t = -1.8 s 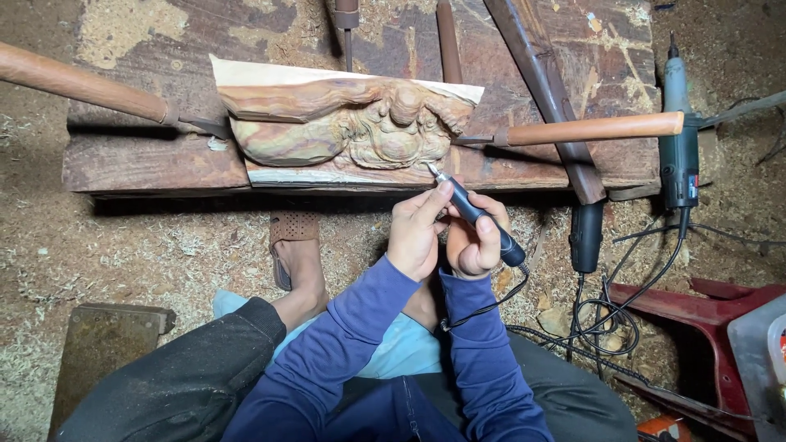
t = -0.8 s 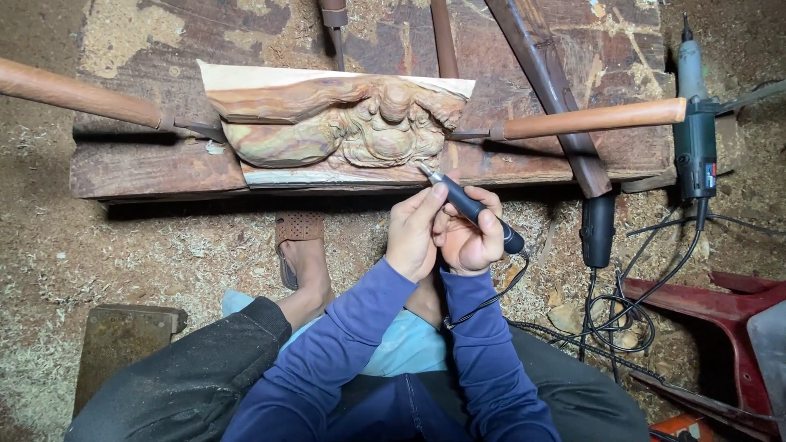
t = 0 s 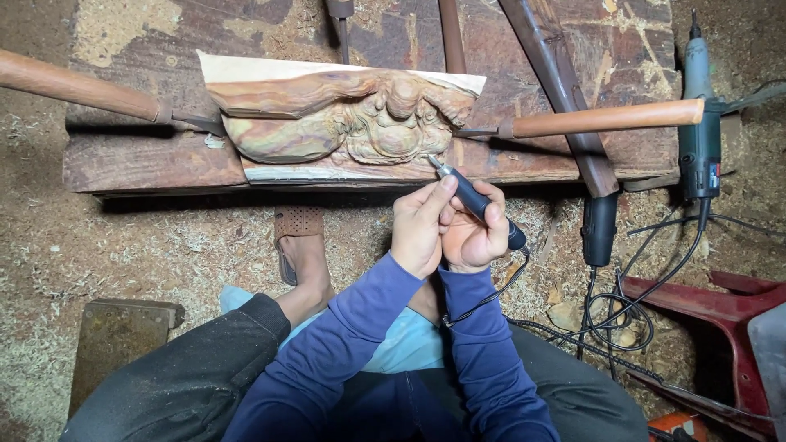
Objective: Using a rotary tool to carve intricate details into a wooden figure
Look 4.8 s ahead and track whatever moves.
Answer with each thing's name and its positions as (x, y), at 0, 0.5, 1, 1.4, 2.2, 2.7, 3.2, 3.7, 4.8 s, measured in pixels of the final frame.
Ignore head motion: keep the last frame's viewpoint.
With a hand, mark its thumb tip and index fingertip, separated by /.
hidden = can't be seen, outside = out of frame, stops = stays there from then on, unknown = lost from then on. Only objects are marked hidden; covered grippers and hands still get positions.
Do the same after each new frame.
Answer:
dark pen-style rotary carving tool: (480, 206) (486, 205) (488, 194) (491, 198) (505, 246) (485, 250) (474, 226) (482, 222) (480, 221)
left hand: (450, 175)/(460, 197) (462, 176)/(469, 198) (452, 166)/(464, 188) (464, 173)/(468, 202) (481, 200)/(500, 204) (470, 222)/(484, 213) (448, 198)/(463, 185) (461, 196)/(472, 185) (457, 196)/(467, 184)
right hand: (493, 207)/(481, 184) (501, 207)/(489, 182) (500, 195)/(479, 173) (505, 198)/(485, 176) (485, 244)/(498, 209) (480, 266)/(485, 222) (471, 235)/(460, 207) (482, 232)/(473, 205) (479, 232)/(470, 204)

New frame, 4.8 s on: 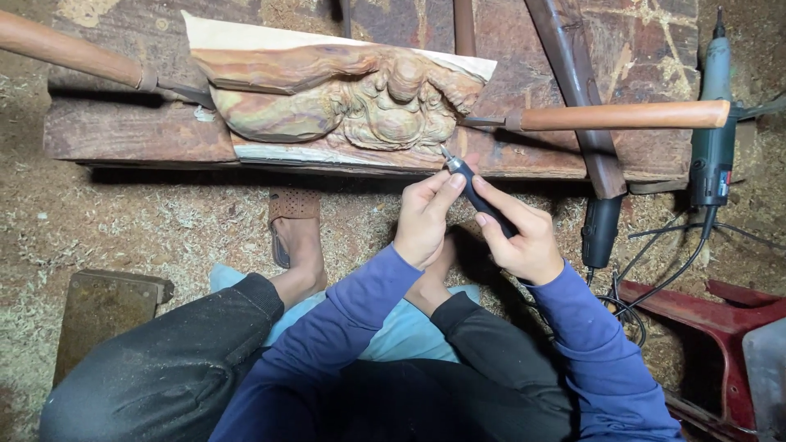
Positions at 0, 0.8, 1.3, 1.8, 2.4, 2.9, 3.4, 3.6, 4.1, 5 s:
left hand: (462, 176)/(474, 164) (465, 170)/(476, 157) (462, 175)/(476, 163) (468, 168)/(478, 157) (460, 174)/(475, 162) (466, 170)/(476, 157) (471, 162)/(477, 150) (468, 162)/(476, 155) stops

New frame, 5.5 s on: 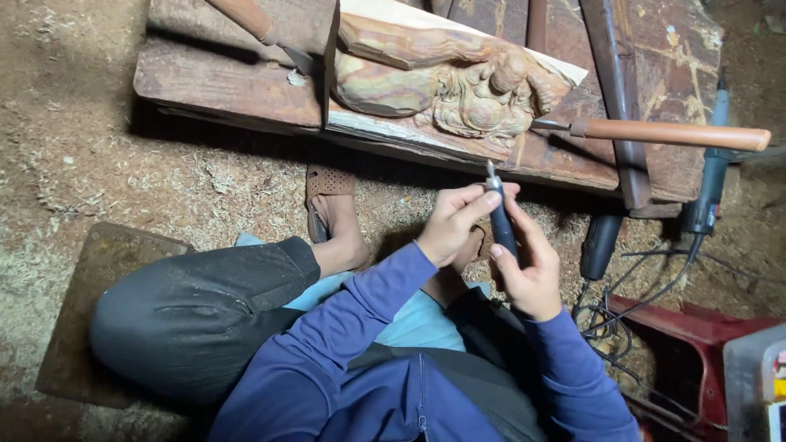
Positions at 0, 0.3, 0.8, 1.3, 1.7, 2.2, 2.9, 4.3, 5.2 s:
dark pen-style rotary carving tool: (502, 228) (506, 229) (516, 215) (521, 211) (529, 207) (532, 208) (532, 211) (522, 202) (531, 203)
left hand: (501, 195)/(512, 197) (493, 193)/(501, 201) (505, 178)/(518, 177) (506, 176)/(517, 173) (505, 174)/(517, 170) (508, 177)/(519, 170) (510, 179)/(520, 174) (504, 165)/(515, 166) (508, 173)/(518, 176)
right hand: (496, 247)/(510, 205) (498, 237)/(504, 198) (512, 229)/(514, 188) (515, 223)/(509, 184) (524, 220)/(513, 183) (531, 223)/(517, 188) (533, 224)/(518, 186) (517, 214)/(507, 174) (526, 217)/(513, 176)

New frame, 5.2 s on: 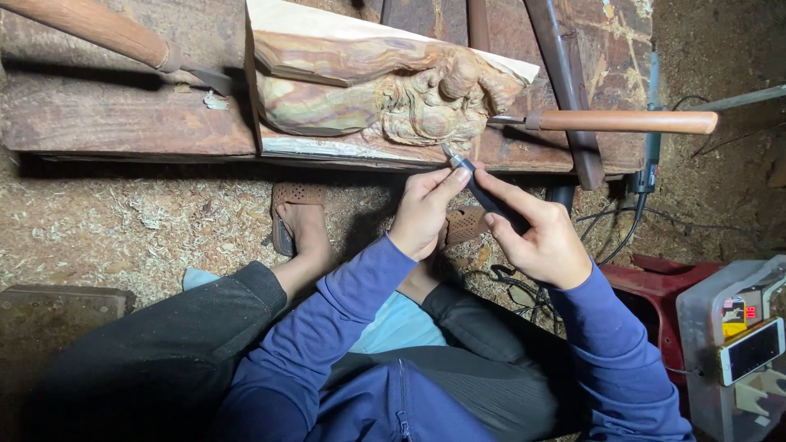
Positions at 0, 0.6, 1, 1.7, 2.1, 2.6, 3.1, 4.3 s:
dark pen-style rotary carving tool: (495, 204) (501, 221) (489, 205) (495, 219) (481, 193) (476, 184) (483, 187) (489, 178)
left hand: (468, 172)/(478, 173) (484, 183)/(495, 186) (463, 157)/(487, 158) (466, 142)/(488, 141) (452, 137)/(468, 135) (448, 135)/(463, 136) (451, 133)/(466, 135) (455, 128)/(468, 132)
right hand: (491, 220)/(475, 178) (503, 240)/(495, 193) (494, 230)/(487, 167) (447, 192)/(474, 151) (440, 140)/(454, 116) (436, 134)/(449, 111) (439, 135)/(448, 112) (453, 146)/(464, 121)

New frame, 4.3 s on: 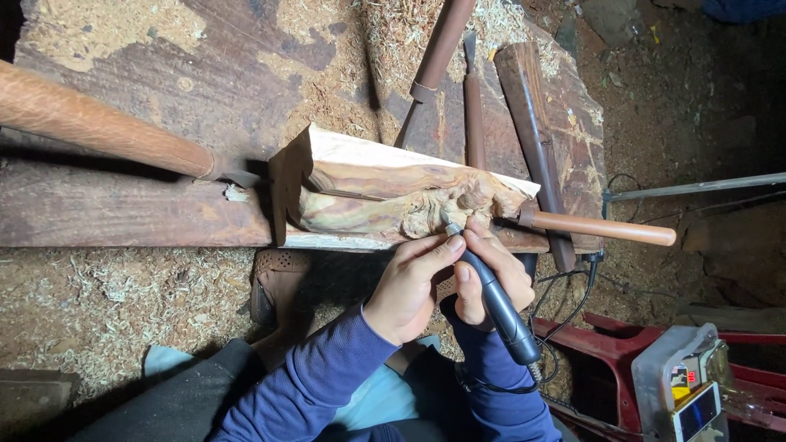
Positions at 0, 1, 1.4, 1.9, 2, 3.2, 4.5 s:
right hand: (462, 263)/(469, 237) (459, 264)/(466, 240) (460, 264)/(466, 239) (458, 264)/(463, 238) (457, 266)/(461, 241) (458, 261)/(463, 236) (458, 262)/(452, 234)

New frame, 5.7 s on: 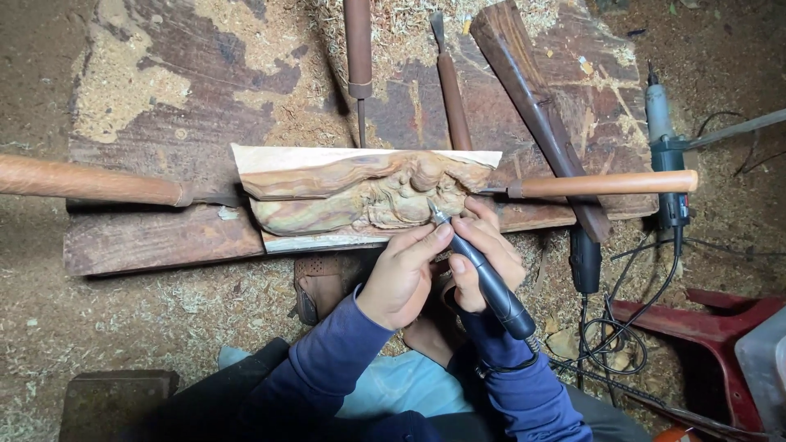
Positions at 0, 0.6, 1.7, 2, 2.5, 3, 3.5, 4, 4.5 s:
dark pen-style rotary carving tool: (486, 276) (488, 279) (477, 277) (476, 276) (471, 278) (465, 282) (456, 284) (448, 284) (448, 284)
left hand: (448, 228)/(462, 222) (451, 226)/(465, 226) (448, 224)/(462, 221) (447, 222)/(462, 220) (444, 226)/(462, 225) (444, 226)/(460, 229) (437, 230)/(453, 236) (433, 223)/(443, 234) (438, 226)/(446, 237)
right hand: (451, 260)/(454, 222) (453, 254)/(458, 221) (446, 249)/(454, 220) (443, 246)/(450, 217) (438, 246)/(449, 219) (436, 249)/(448, 222) (430, 251)/(443, 224) (420, 254)/(442, 227) (423, 256)/(441, 229)

